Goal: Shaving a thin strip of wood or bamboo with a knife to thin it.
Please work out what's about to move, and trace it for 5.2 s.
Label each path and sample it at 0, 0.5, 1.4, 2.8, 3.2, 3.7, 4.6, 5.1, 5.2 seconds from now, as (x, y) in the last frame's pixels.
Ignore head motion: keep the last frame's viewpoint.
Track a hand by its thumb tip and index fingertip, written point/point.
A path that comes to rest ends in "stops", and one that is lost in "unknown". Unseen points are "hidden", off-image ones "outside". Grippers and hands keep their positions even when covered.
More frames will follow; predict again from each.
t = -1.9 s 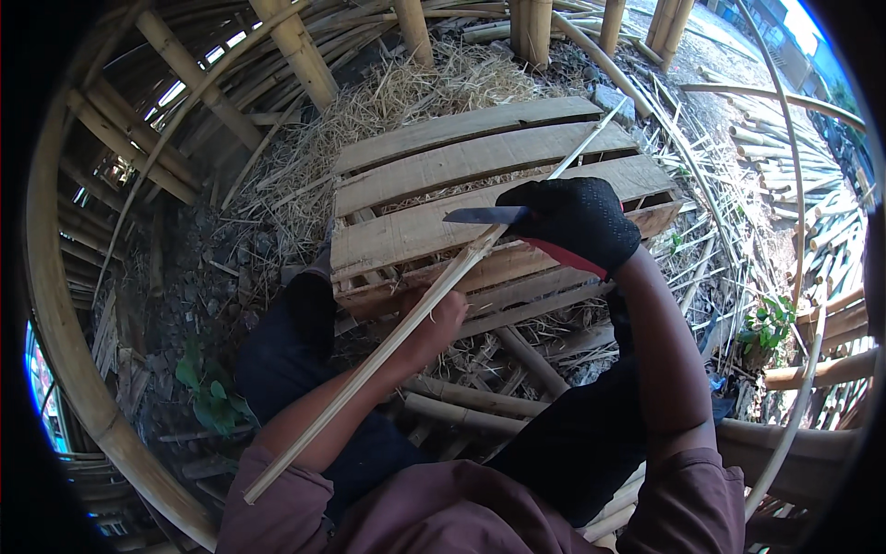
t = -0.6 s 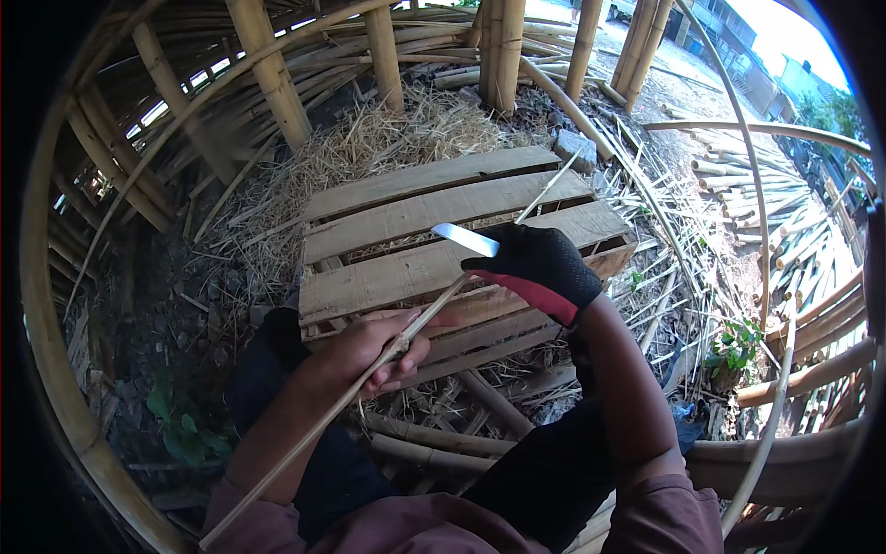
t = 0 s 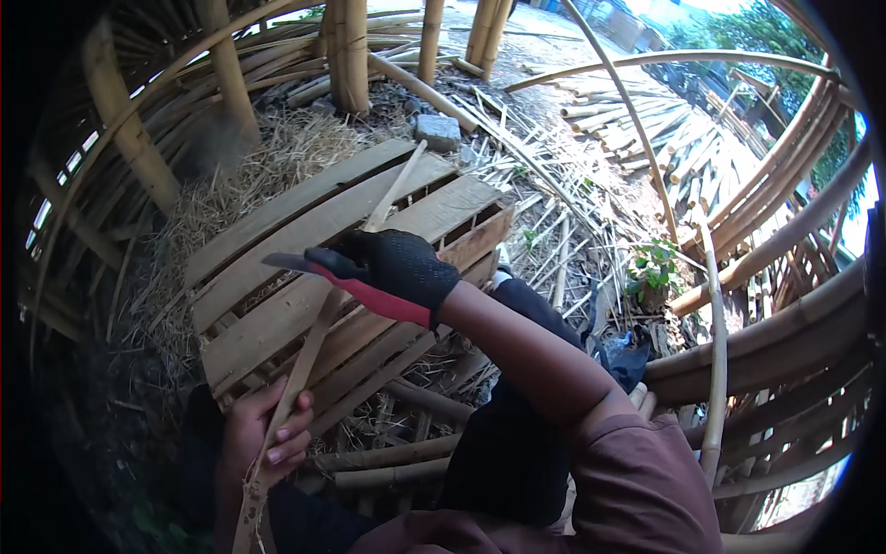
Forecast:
long thin bamboo strip: (320, 330) (308, 315) (326, 323) (314, 343) (311, 346) (308, 351) (308, 361) stops
knife with steel blade: (302, 263) (304, 274) (341, 249) (363, 238) (357, 244) (351, 240) (319, 300) (320, 306) (335, 274)
left hand: (275, 374)/(296, 399) (256, 378)/(289, 392) (285, 373)/(309, 404) (286, 376)/(306, 405) (286, 388)/(301, 412) (286, 386)/(300, 415) (285, 383)/(306, 414) (292, 378)/(307, 410) unknown
right hand: (322, 260)/(349, 269) (329, 261)/(338, 258) (357, 250)/(361, 233) (369, 246)/(388, 264) (359, 249)/(381, 267) (353, 258)/(374, 277) (339, 288)/(357, 304) (341, 290)/(363, 304) (345, 280)/(368, 294)

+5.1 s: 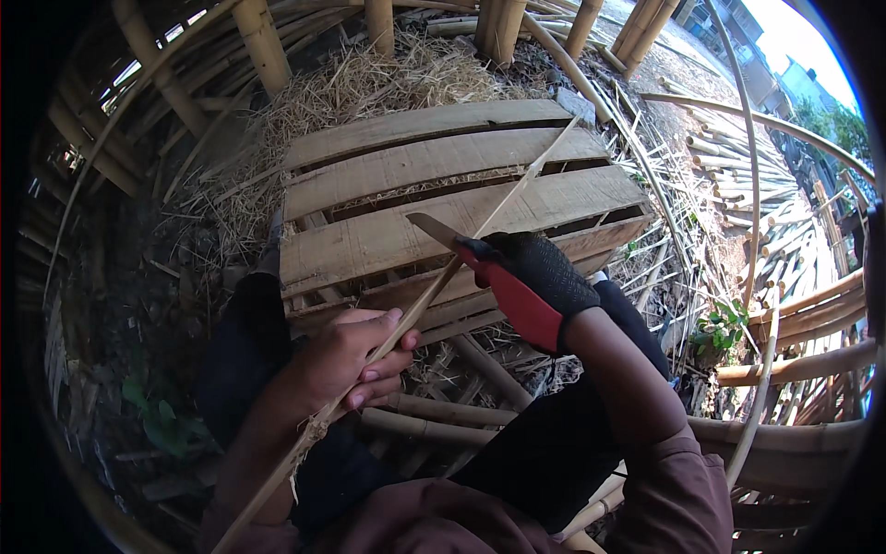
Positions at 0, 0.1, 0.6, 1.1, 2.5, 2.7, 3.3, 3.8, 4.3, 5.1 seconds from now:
knife with steel blade: (447, 237) (475, 209) (448, 240) (423, 264) (503, 177) (489, 195) (511, 168) (507, 183) (507, 189) (465, 211)
right hand: (481, 229)/(490, 252) (488, 221)/(498, 244) (485, 237)/(490, 254) (472, 251)/(479, 266) (521, 170)/(532, 203) (521, 171)/(532, 214) (520, 159)/(535, 203) (508, 175)/(532, 214) (520, 184)/(537, 219) (515, 178)/(531, 216)

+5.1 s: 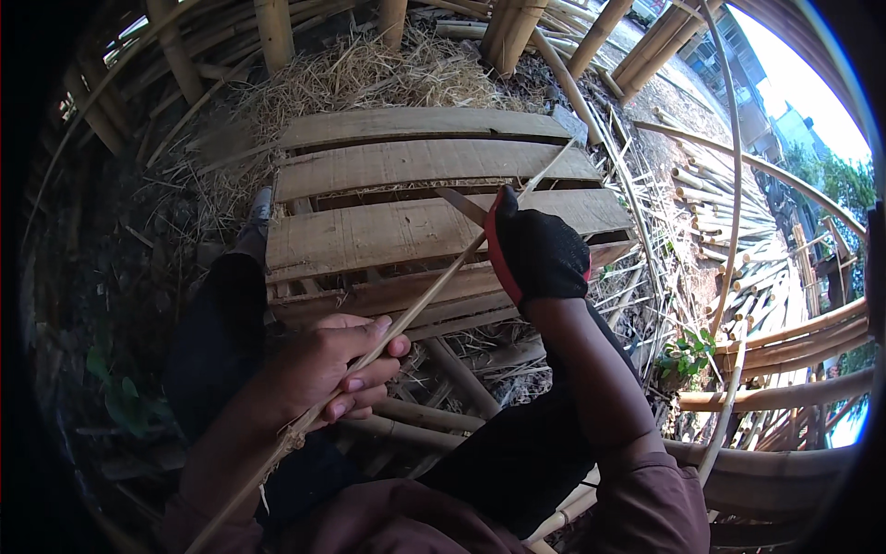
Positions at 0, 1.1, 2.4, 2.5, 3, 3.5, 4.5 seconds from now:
long thin bamboo strip: (422, 301) (428, 307) (459, 262) (459, 261) (454, 267) (464, 272) (478, 278)
knife with steel blade: (472, 212) (446, 244) (535, 177) (532, 180) (535, 192) (523, 202) (466, 248)
left hand: (398, 309)/(404, 351) (405, 306)/(412, 343) (352, 285)/(385, 338) (352, 289)/(376, 333) (365, 296)/(376, 337) (381, 307)/(387, 340) (413, 304)/(422, 338)
right hand: (529, 186)/(536, 226) (499, 221)/(512, 236) (561, 158)/(558, 191) (564, 158)/(563, 193) (573, 182)/(572, 224) (559, 187)/(558, 231) (519, 228)/(523, 258)

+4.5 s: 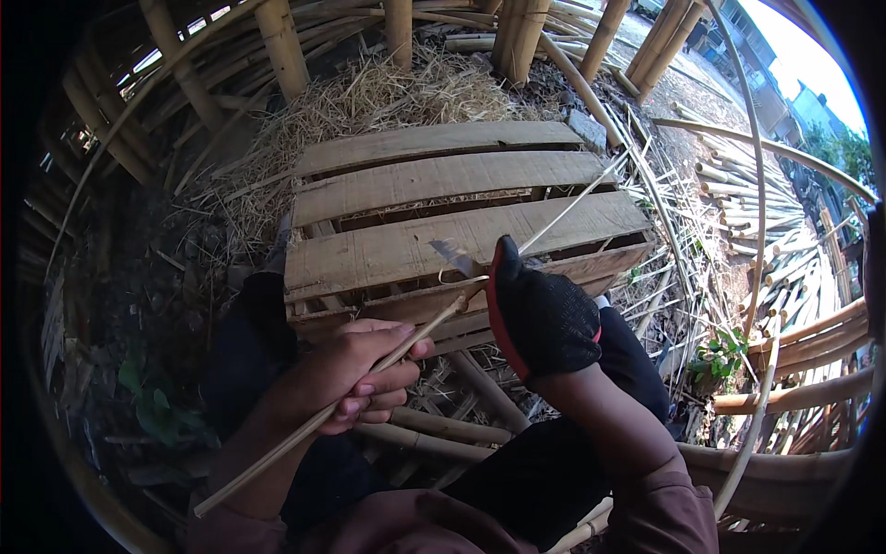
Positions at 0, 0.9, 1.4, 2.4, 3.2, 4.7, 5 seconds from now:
long thin bamboo strip: (468, 294) (475, 286) (465, 283) (463, 299) (395, 240) (447, 281) (445, 288)
knife with steel blade: (467, 265) (530, 224) (503, 235) (512, 237) (620, 265) (474, 241) (465, 274)
left hand: (407, 321)/(416, 352) (408, 321)/(414, 354) (402, 317)/(411, 350) (404, 318)/(414, 355) (356, 278)/(373, 318) (422, 290)/(413, 297) (417, 259)/(417, 268)
right hand: (514, 240)/(526, 270) (548, 216)/(554, 242) (498, 252)/(512, 235) (496, 305)/(466, 286) (592, 295)/(554, 288) (473, 266)/(492, 253) (487, 294)/(478, 277)

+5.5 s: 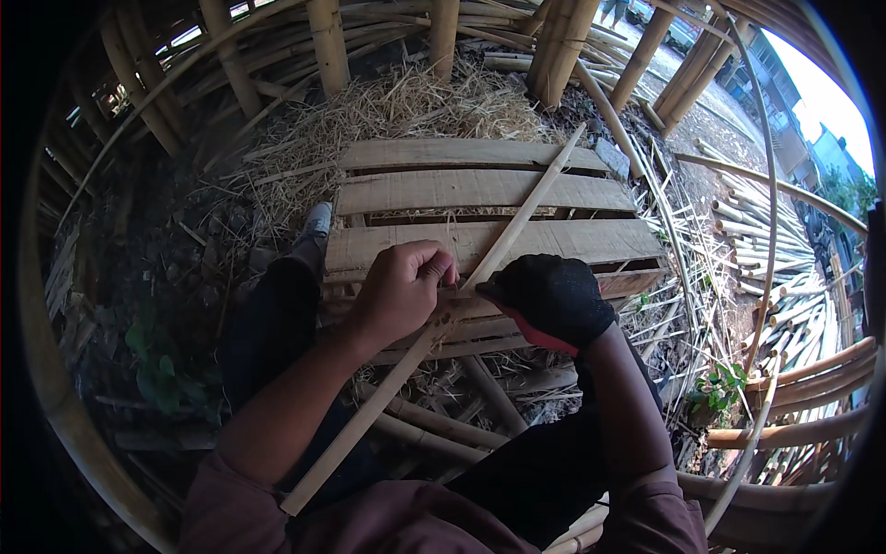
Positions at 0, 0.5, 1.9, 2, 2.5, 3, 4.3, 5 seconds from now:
long thin bamboo strip: (472, 285) (466, 271) (432, 267) (432, 268) (416, 258) (433, 291) (435, 294) (429, 310)
knife with steel blade: (468, 292) hidden (486, 245) (492, 230) (500, 214) (477, 219) (541, 190) (535, 196)
left hand: (448, 253)/(444, 273) (442, 283)/(441, 298) (392, 255)/(386, 282) (408, 292)/(396, 315) (390, 292)/(408, 275) (352, 300)/(380, 305) (430, 284)/(454, 310) (433, 287)/(423, 331)
right hand: (495, 298)/(500, 289) (460, 312)/(459, 310) (486, 269)/(509, 265) (493, 258)/(511, 247) (509, 233)/(526, 177) (496, 248)/(494, 218) (557, 192)/(556, 212) (564, 182)/(566, 219)

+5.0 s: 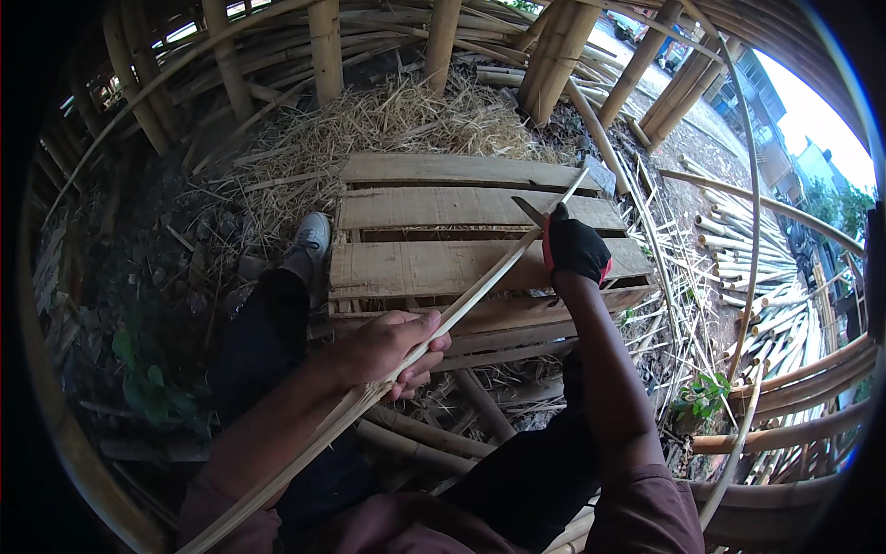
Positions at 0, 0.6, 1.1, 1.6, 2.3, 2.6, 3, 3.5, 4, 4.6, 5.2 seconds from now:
long thin bamboo strip: (440, 327) (441, 334) (436, 333) (445, 329) (448, 336) (448, 339) (447, 338) (448, 338) (459, 343) (454, 336) (477, 322)
knife with steel blade: (534, 215) (523, 228) (465, 272) (532, 222) (522, 226) (500, 250) (492, 256) (485, 262) (481, 275) (514, 240) (556, 240)
left hand: (444, 304)/(433, 347) (442, 312)/(428, 357) (437, 310)/(431, 351) (444, 303)/(468, 330) (448, 313)/(477, 320) (447, 317)/(476, 329) (448, 315)/(481, 325) (449, 313)/(477, 313) (456, 325)/(482, 321) (453, 313)/(486, 343) (445, 317)/(471, 361)
right hand: (564, 202)/(563, 237) (547, 219)/(551, 254) (492, 268)/(503, 291) (559, 207)/(558, 249) (550, 219)/(549, 253) (524, 247)/(531, 266) (523, 242)/(531, 277) (524, 247)/(532, 287) (513, 281)/(524, 271) (545, 233)/(545, 279) (578, 204)/(558, 241)

